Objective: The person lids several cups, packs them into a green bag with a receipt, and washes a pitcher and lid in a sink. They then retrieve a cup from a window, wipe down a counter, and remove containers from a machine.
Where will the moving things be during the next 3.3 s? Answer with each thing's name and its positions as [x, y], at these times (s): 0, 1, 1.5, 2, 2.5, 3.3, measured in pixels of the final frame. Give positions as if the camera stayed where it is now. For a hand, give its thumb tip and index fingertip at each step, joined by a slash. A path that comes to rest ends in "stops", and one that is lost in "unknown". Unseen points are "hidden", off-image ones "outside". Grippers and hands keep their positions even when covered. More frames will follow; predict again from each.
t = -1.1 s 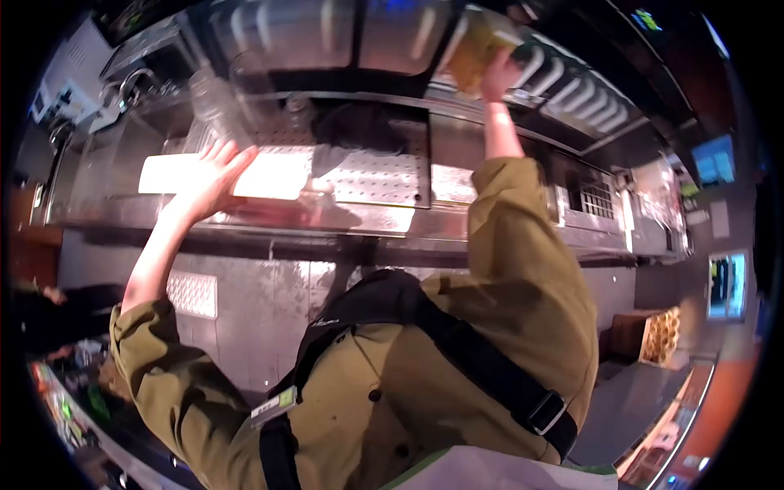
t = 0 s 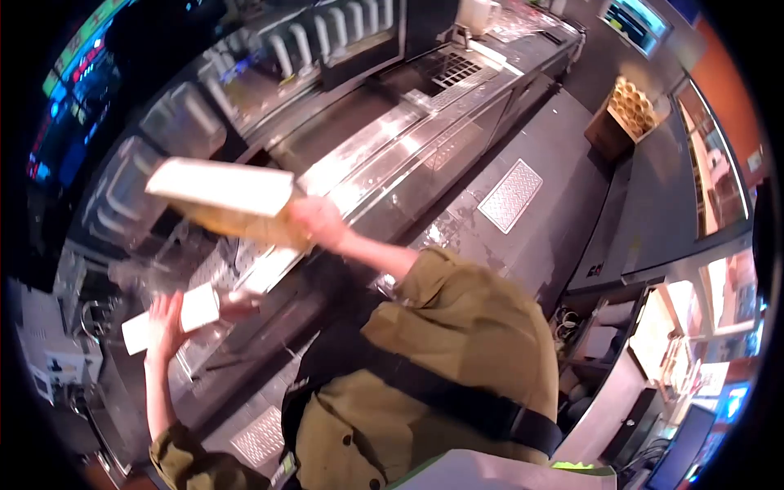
yellow container with white lid: [233, 206] [171, 291] [180, 276] stops
sliding glass machine door: [345, 34] [345, 34] [335, 34] [279, 74] [256, 88] [256, 88]
left hand: [191, 336]/[177, 294] [177, 335]/[157, 299] [174, 328]/[151, 281] [160, 313]/[149, 279] [159, 303]/[148, 280] [162, 313]/[150, 281]
right hand: [296, 213]/[305, 225] [202, 264]/[215, 271] [294, 66]/[297, 66] [255, 86]/[274, 74] [350, 7]/[350, 12] [360, 1]/[363, 12]

